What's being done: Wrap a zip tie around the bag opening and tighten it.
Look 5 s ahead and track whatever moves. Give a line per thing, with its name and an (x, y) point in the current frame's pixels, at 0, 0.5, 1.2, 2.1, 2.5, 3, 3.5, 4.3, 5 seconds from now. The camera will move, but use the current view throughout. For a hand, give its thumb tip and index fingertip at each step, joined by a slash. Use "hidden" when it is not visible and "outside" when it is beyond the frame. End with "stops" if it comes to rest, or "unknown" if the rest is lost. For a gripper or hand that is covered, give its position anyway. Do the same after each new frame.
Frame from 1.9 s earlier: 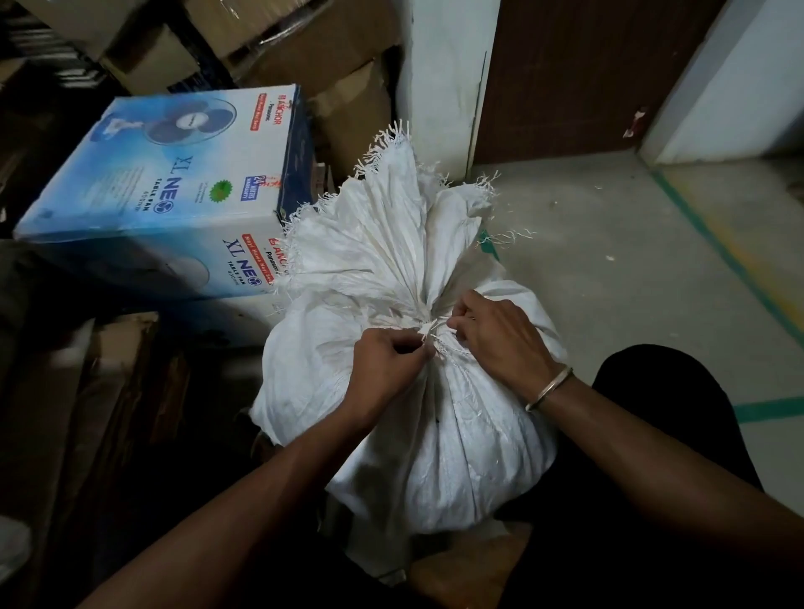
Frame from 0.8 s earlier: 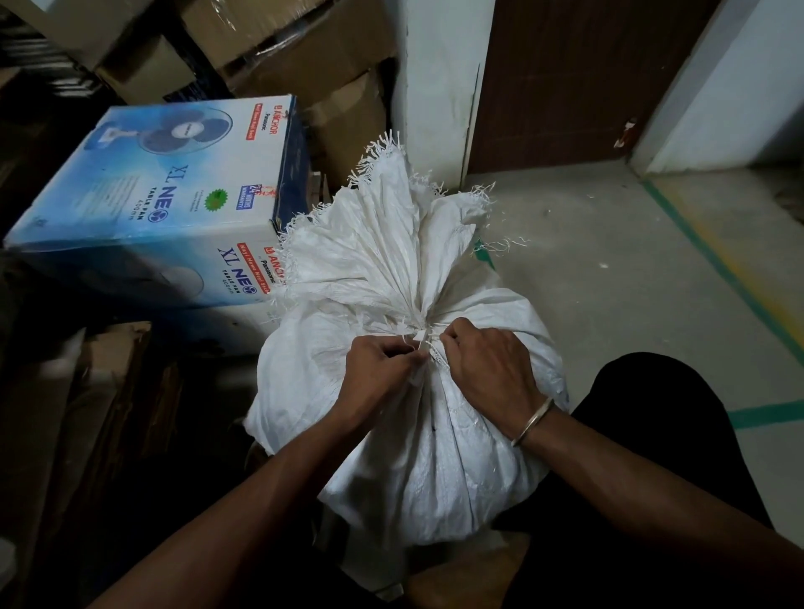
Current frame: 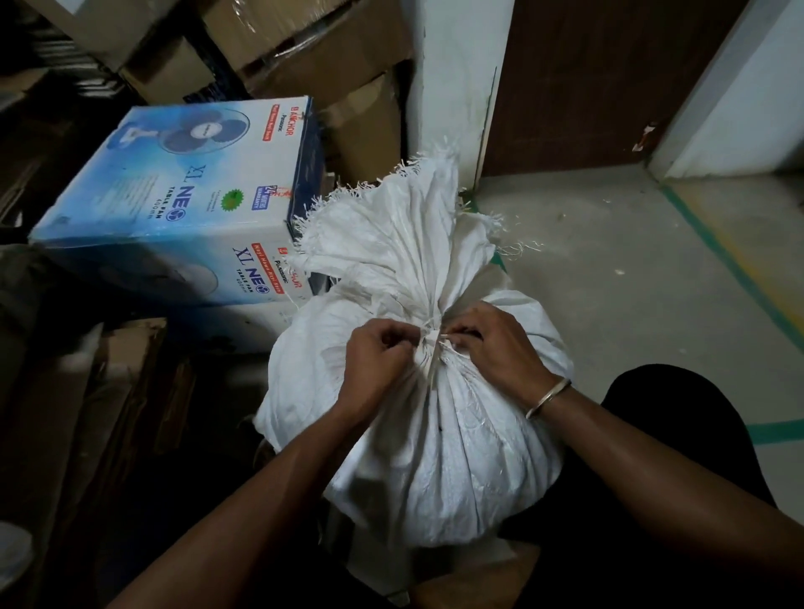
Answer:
white woven sack: (415, 370) (419, 358) (424, 364) (423, 361) (423, 362) (421, 360) (427, 355) stops
white tie strip: (431, 337) (443, 317) (443, 331) (439, 330) (439, 331) (433, 332) (440, 327) (439, 332) (436, 333)
left hand: (407, 348)/(422, 339) (436, 321)/(430, 296) (426, 332)/(426, 316) (420, 327)/(420, 324) (426, 327)/(418, 322) (414, 327)/(419, 323) (427, 323)/(422, 326) (427, 343)/(415, 352) (430, 347)/(422, 355)
right hand: (451, 338)/(444, 334) (462, 319)/(460, 317) (458, 338)/(456, 335) (464, 339)/(461, 337) (470, 334)/(467, 332) (464, 335)/(461, 334) (467, 330)/(468, 329) (462, 338)/(458, 339) (447, 334)/(444, 332)

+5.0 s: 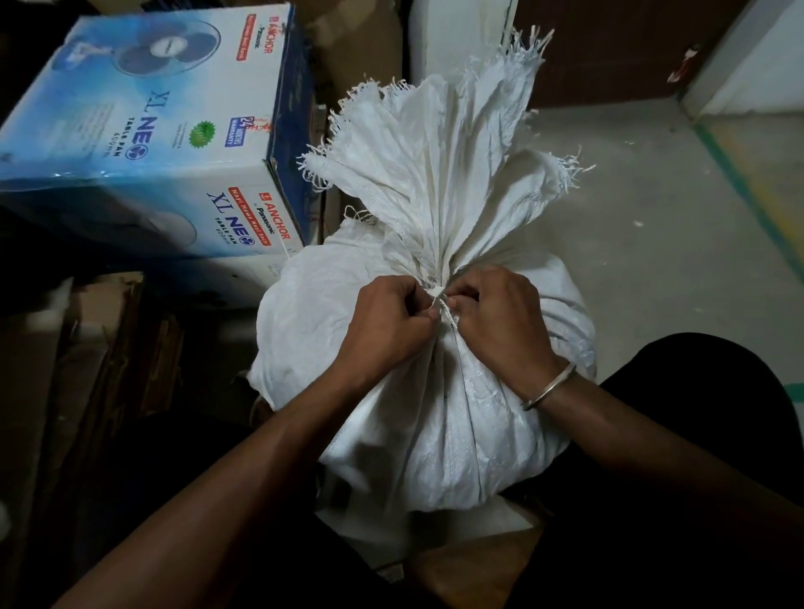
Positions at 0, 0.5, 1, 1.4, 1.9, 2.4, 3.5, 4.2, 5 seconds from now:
left hand: (431, 312)/(421, 321) (437, 316)/(443, 321) (428, 320)/(441, 318) (436, 320)/(449, 322) (428, 279)/(407, 309) (414, 281)/(405, 293) (421, 285)/(409, 297) (420, 289)/(415, 294) (422, 293)/(432, 284)
right hand: (450, 297)/(447, 295) (446, 302)/(454, 295) (452, 305)/(456, 309) (449, 300)/(449, 300) (448, 296)/(447, 296) (451, 293)/(449, 290) (462, 310)/(458, 297) (449, 306)/(447, 303) (441, 287)/(452, 303)

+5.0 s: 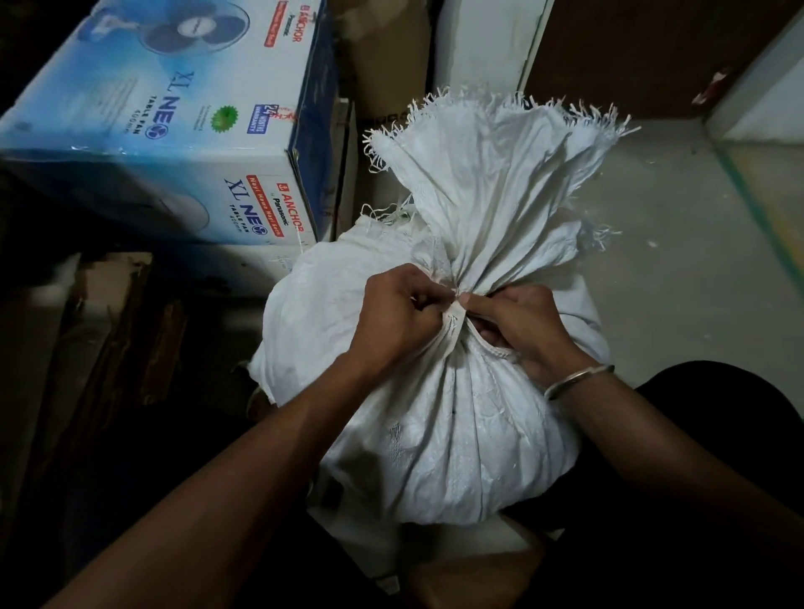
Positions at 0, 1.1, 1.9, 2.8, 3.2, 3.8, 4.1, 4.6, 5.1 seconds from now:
white woven sack: (437, 335) (442, 336) (437, 335) (442, 337) (448, 351) (452, 342) (443, 335) stops
white tie strip: (455, 308) (475, 305) (476, 303) (479, 315) (474, 326) (480, 299) (469, 297) (462, 299) (476, 289)
left hand: (440, 300)/(451, 291) (458, 305)/(454, 293) (461, 295)/(456, 293) (457, 307)/(472, 295) (454, 323)/(457, 315) (471, 294)/(463, 290) (456, 289)/(470, 275) (456, 280)/(466, 273) (465, 280)/(468, 270)
right hand: (459, 295)/(469, 313) (468, 305)/(483, 310) (493, 318)/(488, 308) (494, 321)/(487, 311) (494, 330)/(480, 327) (480, 305)/(476, 296) (468, 307)/(479, 306) (466, 310)/(464, 295) (483, 292)/(497, 296)

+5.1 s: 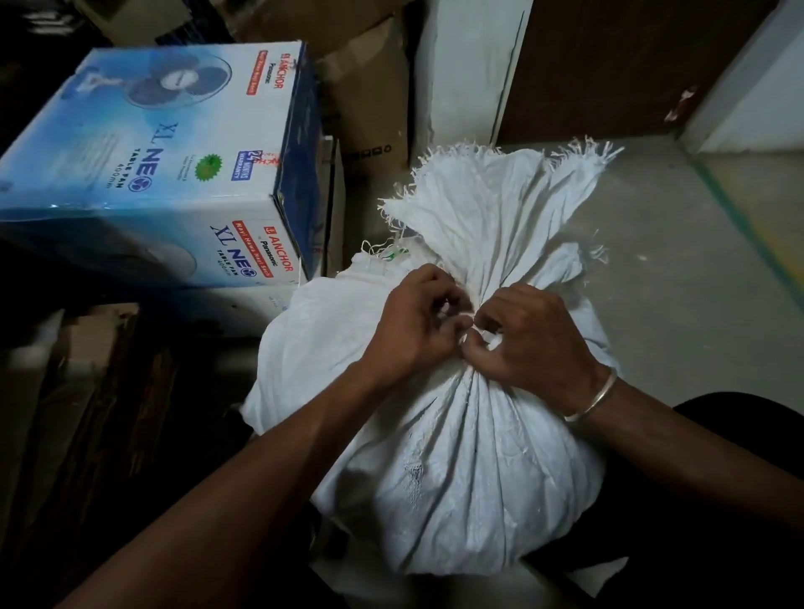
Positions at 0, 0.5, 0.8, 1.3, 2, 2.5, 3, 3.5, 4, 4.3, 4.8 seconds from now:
white woven sack: (440, 375) (443, 384) (446, 376) (452, 370) (451, 363) (452, 363) (457, 362) (445, 362) (449, 365) (445, 364) (444, 376)
white tie strip: (471, 326) (478, 333) (471, 334) (482, 347) (466, 333) (480, 341) (464, 339) (454, 345) (449, 348) (452, 340) (459, 350)
left hand: (459, 317)/(461, 307) (460, 326)/(469, 318) (458, 337)/(464, 322) (463, 341)/(464, 324) (464, 346)/(459, 320) (472, 356)/(478, 325) (460, 347)/(465, 349) (447, 368)/(462, 351) (440, 349)/(442, 349) (445, 347)/(448, 346) (445, 357)/(448, 353)
right hand: (479, 329)/(494, 333) (488, 339)/(503, 338) (482, 337)/(488, 335) (494, 353)/(495, 361) (485, 344)/(491, 350) (491, 343)/(487, 342) (476, 345)/(480, 352) (474, 357)/(471, 358) (469, 348)/(476, 355) (465, 345)/(468, 351) (468, 362)/(483, 375)

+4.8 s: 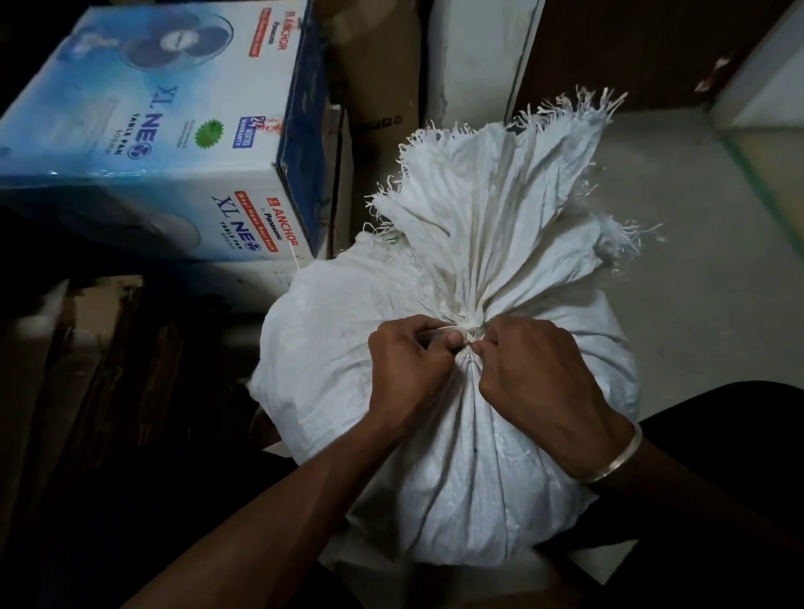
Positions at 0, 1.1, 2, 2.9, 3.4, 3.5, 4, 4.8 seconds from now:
right hand: (476, 341)/(491, 355) (631, 349)/(629, 357) (488, 348)/(495, 352) (476, 343)/(472, 341) (499, 352)/(513, 341) (497, 354)/(509, 341) (489, 347)/(499, 335) (484, 341)/(500, 323)

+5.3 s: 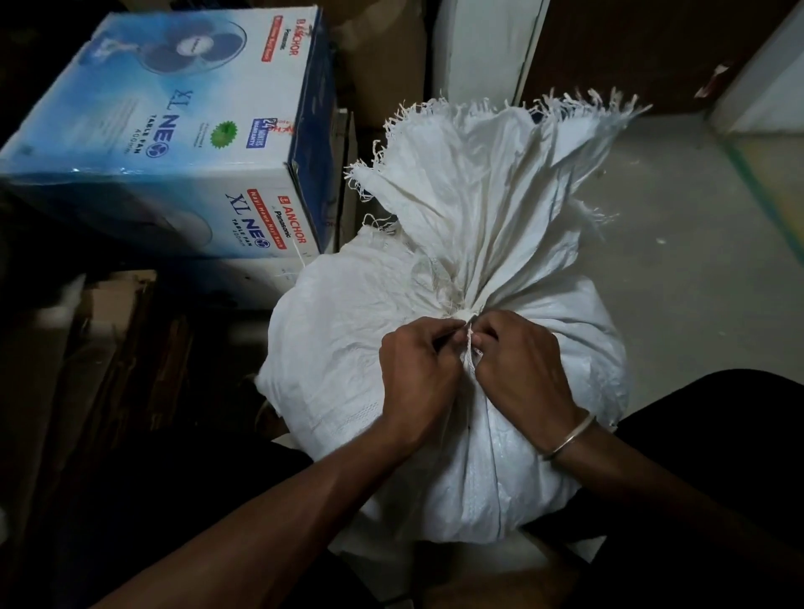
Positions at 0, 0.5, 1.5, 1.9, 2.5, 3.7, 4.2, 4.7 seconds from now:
white woven sack: (450, 342) (450, 344) (444, 343) (453, 347) (456, 340) (451, 337) (445, 327) (444, 321)
left hand: (456, 333)/(468, 319) (459, 331)/(468, 314) (452, 331)/(462, 314) (448, 313)/(451, 326) (452, 321)/(435, 283) (458, 314)/(455, 308) (463, 334)/(463, 333) (455, 344)/(469, 339)
right hand: (479, 338)/(478, 341) (486, 326)/(487, 330) (468, 333)/(472, 335) (478, 324)/(478, 324) (480, 314)/(483, 317) (475, 314)/(475, 315) (478, 318)/(482, 321) (479, 314)/(476, 316)

